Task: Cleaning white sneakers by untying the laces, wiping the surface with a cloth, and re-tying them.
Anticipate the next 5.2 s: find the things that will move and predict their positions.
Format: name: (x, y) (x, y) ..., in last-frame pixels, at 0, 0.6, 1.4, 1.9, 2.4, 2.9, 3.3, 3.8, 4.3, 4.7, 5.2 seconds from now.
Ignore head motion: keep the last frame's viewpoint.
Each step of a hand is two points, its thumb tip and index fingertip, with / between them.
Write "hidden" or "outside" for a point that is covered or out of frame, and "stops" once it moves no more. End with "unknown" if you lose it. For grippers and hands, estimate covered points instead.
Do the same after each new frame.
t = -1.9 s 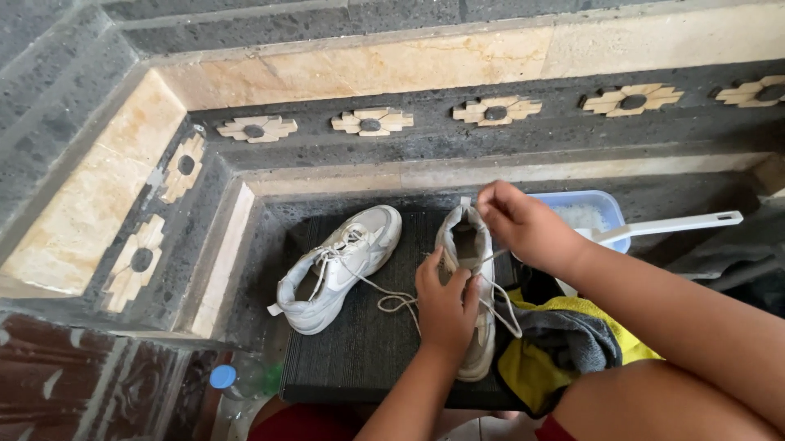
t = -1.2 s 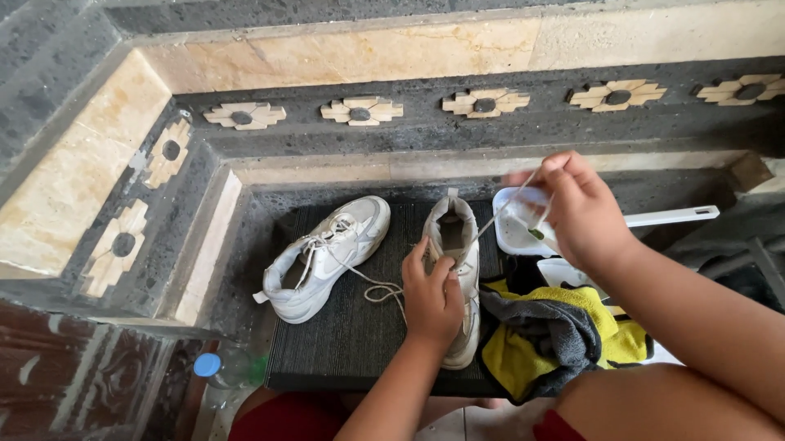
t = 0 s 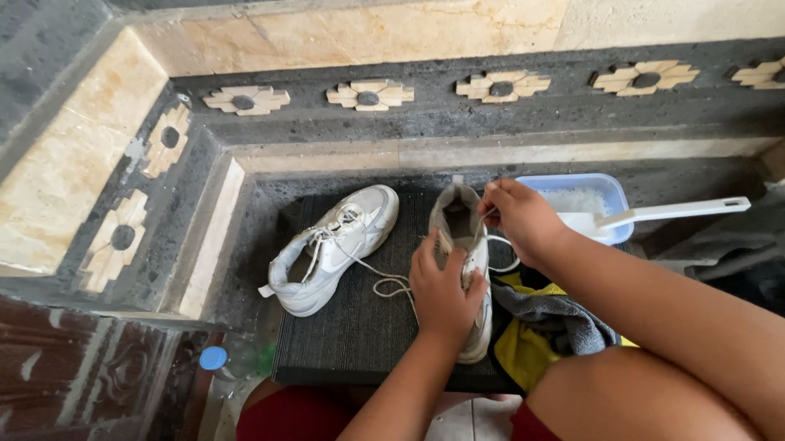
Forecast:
left hand: (475, 272)/(463, 256) (439, 284)/(428, 265) (379, 232)/(394, 232) (424, 247)/(436, 236) (440, 240)/(440, 233) (439, 253)/(443, 245) (437, 261)/(436, 261) (442, 258)/(441, 255) (459, 256)/(447, 238) (461, 257)/(447, 249) (453, 236)/(452, 232)
right hand: (492, 186)/(483, 204) (468, 204)/(466, 214) (458, 244)/(460, 227) (467, 223)/(458, 217) (446, 245)/(432, 240) (454, 259)/(434, 258) (460, 240)/(459, 236) (458, 248)/(454, 248) (461, 234)/(462, 236) (494, 186)/(487, 185) (471, 237)/(471, 235)

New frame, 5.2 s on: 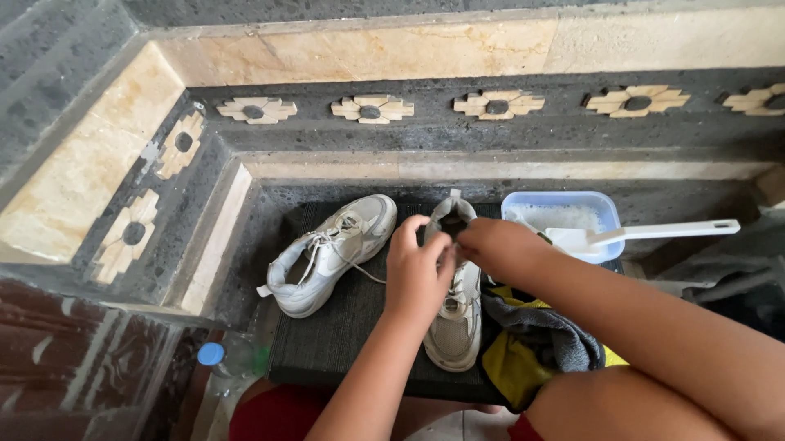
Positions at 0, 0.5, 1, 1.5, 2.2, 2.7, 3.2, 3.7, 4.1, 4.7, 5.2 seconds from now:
left hand: (444, 250)/(443, 246) (442, 187)/(447, 177) (468, 265)/(462, 256) (466, 244)/(467, 221) (432, 259)/(443, 257) (431, 268)/(436, 268) (433, 270)/(429, 272) (442, 275)/(438, 261) (461, 269)/(444, 266) (451, 255)/(453, 256) (464, 238)/(464, 240)
right hand: (465, 252)/(465, 249) (445, 235)/(454, 177) (472, 195)/(443, 199) (507, 175)/(482, 159) (461, 270)/(463, 262) (458, 277)/(456, 267) (454, 272)/(452, 263) (446, 256)/(448, 252) (461, 238)/(459, 240) (475, 231)/(477, 229) (474, 223)/(469, 228)

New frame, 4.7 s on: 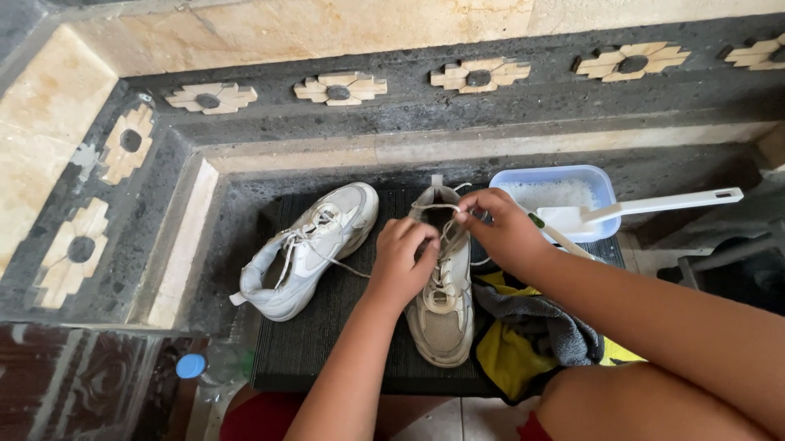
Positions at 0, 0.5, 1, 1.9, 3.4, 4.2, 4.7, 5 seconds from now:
left hand: (434, 242)/(437, 243) (447, 222)/(449, 224) (427, 230)/(432, 234) (426, 239)/(428, 249) (422, 186)/(424, 179) (362, 203)/(394, 229) (418, 253)/(397, 261) (421, 208)/(412, 217)
right hand: (460, 214)/(461, 211) (458, 207)/(452, 213) (489, 188)/(483, 190) (512, 177)/(497, 185) (440, 247)/(433, 230) (506, 179)/(497, 180) (457, 247)/(462, 236) (456, 264)/(458, 265)

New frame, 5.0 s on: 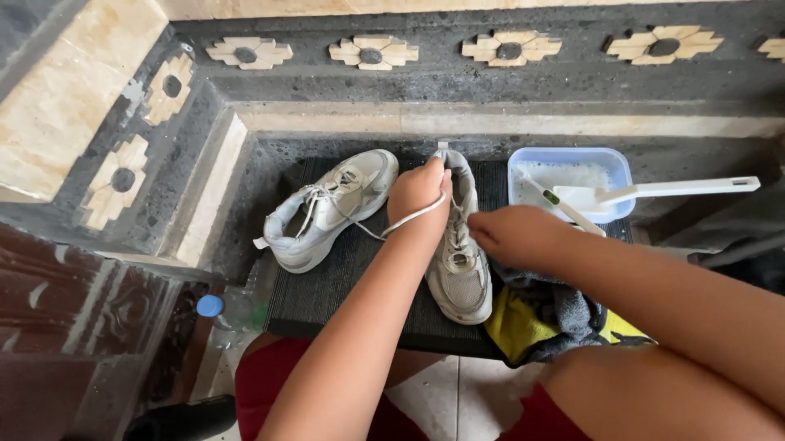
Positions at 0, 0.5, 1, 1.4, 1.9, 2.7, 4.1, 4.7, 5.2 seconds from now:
left hand: (446, 175)/(437, 184) (448, 158)/(437, 160) (454, 152)/(441, 150) (492, 148)/(479, 159) (486, 152)/(487, 148) (444, 243)/(441, 240) (457, 235)/(457, 241) (415, 247)/(441, 256) (448, 240)/(437, 251)
right hand: (475, 231)/(476, 235) (482, 266)/(473, 254) (473, 271)/(475, 274) (465, 267)/(472, 271) (471, 268)/(464, 271) (490, 205)/(480, 224) (468, 232)/(453, 236) (457, 226)/(441, 217) (459, 221)/(461, 232)

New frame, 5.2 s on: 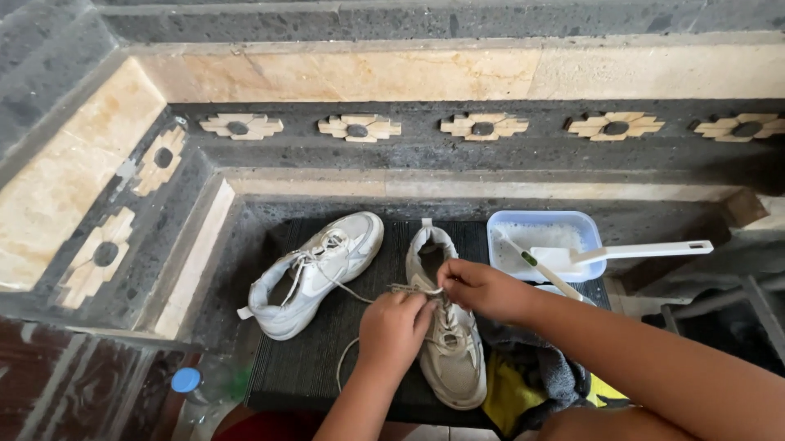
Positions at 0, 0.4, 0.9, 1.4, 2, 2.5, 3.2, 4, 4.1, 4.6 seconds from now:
white lace-up sneaker: (446, 316) (437, 293) (438, 291) (436, 292) (440, 292) (442, 293) (440, 292) (443, 292) (444, 292) (439, 298)
left hand: (432, 303)/(421, 313) (415, 276)/(415, 286) (423, 269)/(426, 283) (403, 249)/(418, 251) (425, 270)/(414, 259) (428, 267)/(425, 267) (438, 279)/(423, 293) (420, 253)/(423, 271) (429, 247)/(434, 254) (436, 259)/(421, 243)
right hand: (442, 284)/(445, 294) (444, 285)/(443, 286) (494, 284)/(491, 263) (497, 348)/(457, 268) (465, 290)/(468, 283) (448, 277)/(435, 279) (449, 243)/(454, 262) (450, 254)/(432, 241) (454, 267)/(438, 247) (454, 278)/(462, 260)

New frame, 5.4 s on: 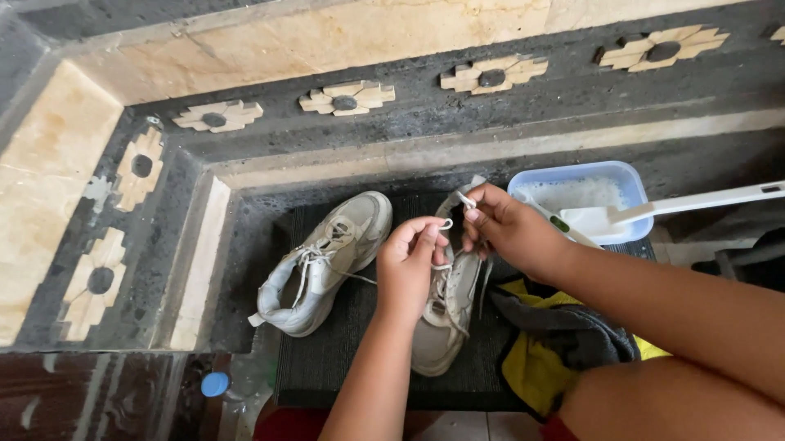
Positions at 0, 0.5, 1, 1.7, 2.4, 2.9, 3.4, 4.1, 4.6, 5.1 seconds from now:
white lace-up sneaker: (451, 284) (464, 288) (451, 290) (464, 291) (462, 288) (459, 292) (454, 295) (456, 301) (462, 295) (463, 294)
left hand: (433, 225)/(444, 222) (428, 239)/(434, 231) (406, 267)/(411, 259) (430, 289)/(431, 283) (380, 272)/(399, 276) (398, 266)/(411, 254) (439, 304)/(427, 275) (442, 254)/(454, 245) (451, 257)/(463, 255) (464, 266)/(466, 269)
right hand: (469, 210)/(463, 213) (465, 205)/(459, 209) (445, 213)/(442, 217) (506, 213)/(503, 223) (514, 200)/(520, 201) (504, 201)/(505, 201) (483, 238)/(473, 231) (464, 284)/(462, 281) (466, 270)/(463, 264) (466, 243)/(456, 227)

